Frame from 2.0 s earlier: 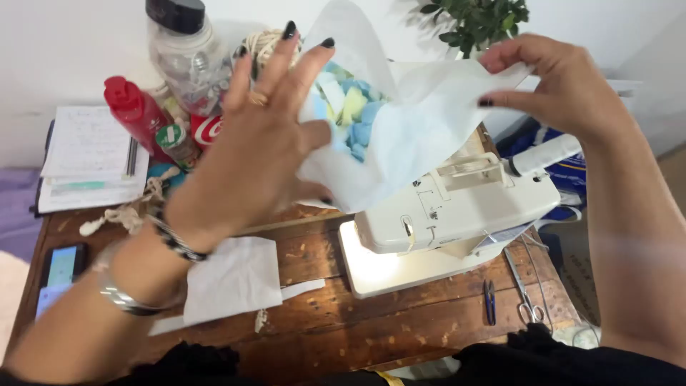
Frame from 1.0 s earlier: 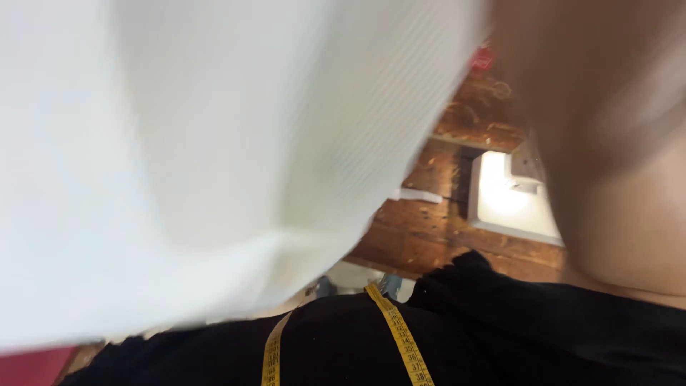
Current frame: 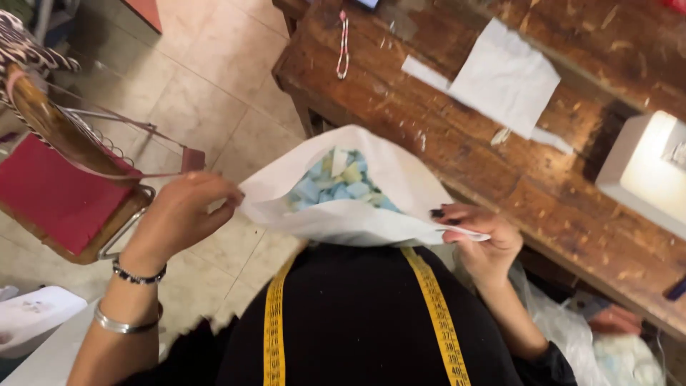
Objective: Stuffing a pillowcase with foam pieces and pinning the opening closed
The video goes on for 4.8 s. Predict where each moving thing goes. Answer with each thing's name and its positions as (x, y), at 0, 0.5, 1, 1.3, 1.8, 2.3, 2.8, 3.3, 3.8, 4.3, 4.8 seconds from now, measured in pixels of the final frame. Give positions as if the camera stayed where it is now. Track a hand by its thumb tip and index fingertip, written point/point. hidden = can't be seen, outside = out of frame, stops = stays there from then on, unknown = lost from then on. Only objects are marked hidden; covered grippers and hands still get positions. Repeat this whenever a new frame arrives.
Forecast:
white pillowcase filled with foam pieces: (343, 193) (378, 170) (411, 149) (416, 139) (404, 151) (401, 149) (414, 144) (406, 143) (410, 141) (406, 140) (398, 141)
left hand: (232, 205)/(237, 197) (407, 226)/(424, 206) (443, 189)/(434, 194) (454, 174)/(453, 180) (471, 185)/(473, 187) (463, 194)/(471, 188) (444, 231)/(438, 218) (450, 182)/(452, 182) (450, 179)/(465, 182) (442, 177)/(462, 170) (448, 181)/(447, 167)
right hand: (442, 238)/(456, 234) (480, 260)/(494, 264) (497, 239)/(525, 211) (497, 216)/(505, 213) (519, 219)/(521, 214) (484, 229)/(500, 204) (487, 240)/(508, 206) (498, 220)/(513, 217) (490, 223)/(507, 195) (514, 210)/(527, 206) (497, 223)/(493, 200)

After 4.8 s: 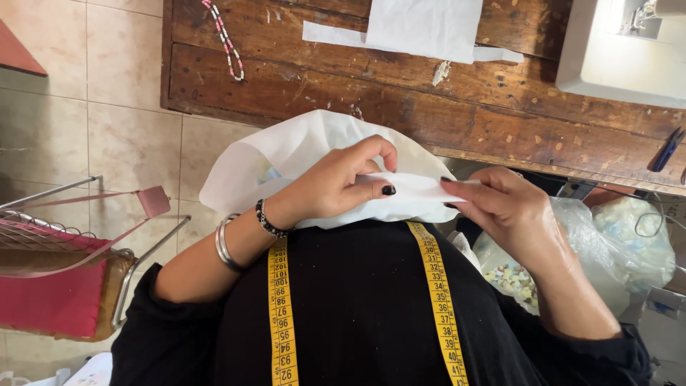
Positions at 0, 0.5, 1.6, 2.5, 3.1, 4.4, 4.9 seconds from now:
white pillowcase filled with foam pieces: (322, 159) (320, 159) (328, 160) (317, 155) (319, 144) (318, 156) (328, 157)
heart-shaped checkered pincushion: hidden hidden hidden outside outside (443, 110) (449, 107)
left hand: (390, 189)/(384, 173) (413, 193)/(426, 189) (424, 194)/(417, 199) (415, 177)/(416, 183) (409, 163)/(409, 166) (407, 181)/(414, 175) (413, 180)/(420, 175)
right hand: (459, 204)/(447, 184) (453, 203)/(442, 193) (444, 212)/(455, 176) outside outside (467, 108)/(471, 103) (444, 209)/(448, 204)

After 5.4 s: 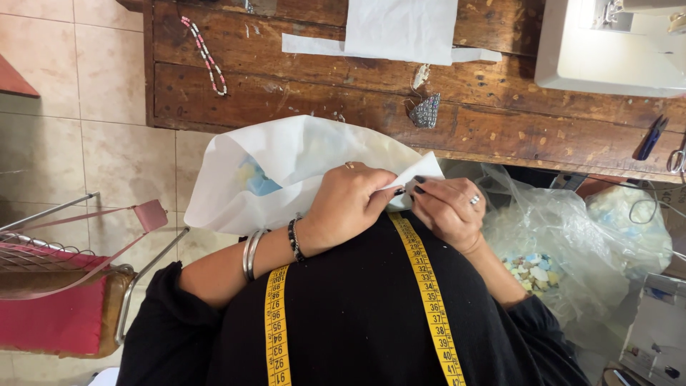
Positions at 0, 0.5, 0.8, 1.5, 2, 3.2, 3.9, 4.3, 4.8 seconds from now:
white pillowcase filled with foam pieces: (305, 169) (304, 168) (303, 165) (304, 160) (372, 156) (396, 167) (404, 163) (397, 165) (393, 159)
left hand: (394, 190)/(394, 188) (395, 187)/(398, 166) (394, 188)/(397, 187) (401, 184)/(403, 192) (504, 179)/(508, 177) (373, 153)/(358, 183) (389, 165)/(419, 143) (383, 149)/(362, 159) (373, 159)/(379, 181)
right hand: (411, 189)/(415, 196) (421, 191)/(426, 184) (425, 189)/(427, 180) (450, 192)/(417, 141) (558, 178)/(547, 175) (449, 201)/(457, 186) (447, 176)/(445, 157) (452, 188)/(452, 172) (450, 204)/(458, 191)

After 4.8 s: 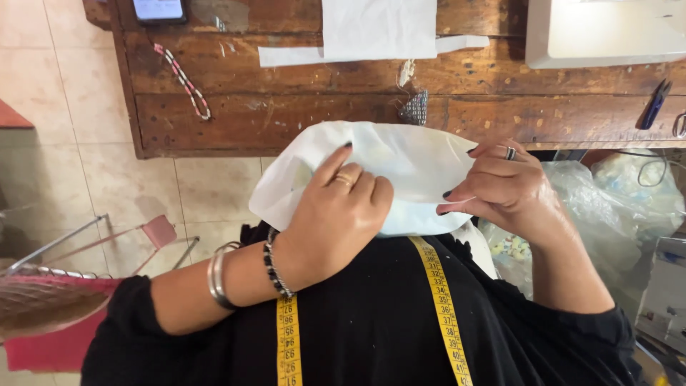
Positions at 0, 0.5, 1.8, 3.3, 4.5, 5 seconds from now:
white pillowcase filled with foam pieces: (381, 175) (382, 178) (376, 164) (392, 169) (382, 157) (390, 159)
left hand: (360, 178)/(369, 200) (350, 203)/(388, 183) (384, 185)/(388, 206) (394, 180)/(392, 187) (397, 181)/(388, 191) (390, 180)/(394, 182)
right hand: (443, 213)/(450, 200) (448, 197)/(443, 192) (418, 199)/(429, 189) (426, 186)/(436, 177) (414, 100)/(412, 95) (429, 116)/(419, 108)

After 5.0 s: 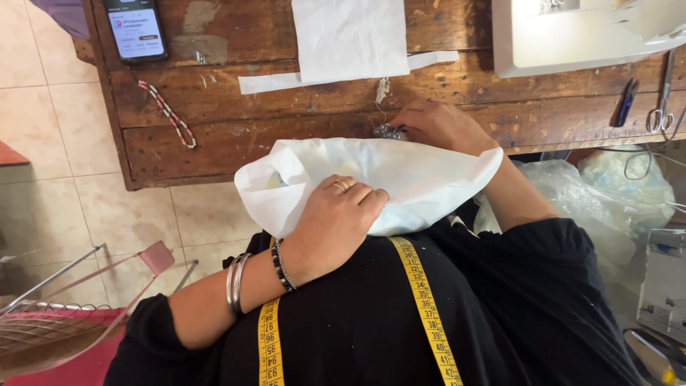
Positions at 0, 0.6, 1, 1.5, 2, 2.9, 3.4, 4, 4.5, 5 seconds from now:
heart-shaped checkered pincushion: (389, 132) (435, 118) (410, 123) (437, 113) (457, 118) (428, 116) stops
left hand: (372, 199)/(376, 200) (370, 199)/(376, 198) (373, 200)/(375, 202) (372, 200)/(373, 202) (372, 200)/(372, 204) (374, 194)/(373, 199) (376, 200)/(375, 205) (379, 197)/(374, 201) (378, 194)/(379, 201) (346, 226)/(330, 165)
right hand: (408, 132)/(397, 126) (447, 140)/(451, 133) (431, 131)/(428, 121) (443, 120)/(442, 113) (472, 131)/(471, 124) (418, 217)/(416, 213) (411, 200)/(410, 201) (411, 195)/(409, 193) (399, 195)/(399, 195) (464, 186)/(462, 163)

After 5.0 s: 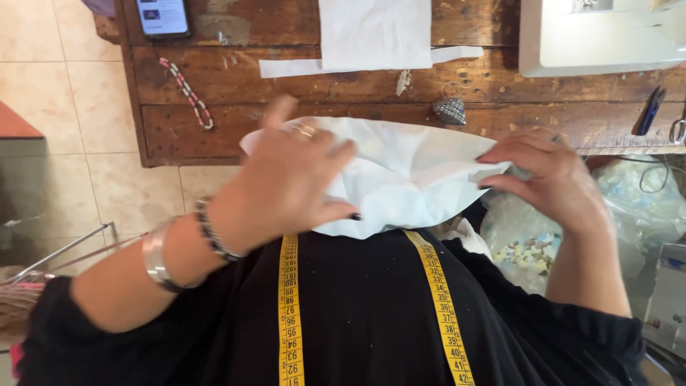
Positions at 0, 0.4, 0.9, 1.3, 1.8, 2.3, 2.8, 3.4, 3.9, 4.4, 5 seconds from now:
white pillowcase filled with foam pieces: (386, 175) (389, 190) (419, 219) (419, 196) (410, 190) (412, 187) (410, 189) (405, 187) (400, 188) (408, 186) (409, 193)
left hand: (361, 217)/(350, 156) (306, 195)/(307, 194) (317, 214)/(355, 218) (364, 234)/(344, 142) (354, 220)/(374, 215) (330, 217)/(363, 218) (326, 238)/(350, 233) (329, 232)/(352, 231) (325, 231)/(351, 228) (324, 242)/(337, 234) (352, 245)/(359, 226)
right hand: (482, 186)/(481, 162) (541, 162)/(535, 157) (486, 231)/(483, 181) (426, 210)/(438, 190) (441, 195)/(432, 168) (452, 192)/(427, 161) (435, 206)/(410, 196) (412, 236)/(431, 199) (439, 226)/(453, 212) (425, 217)/(429, 211) (437, 206)/(431, 206)

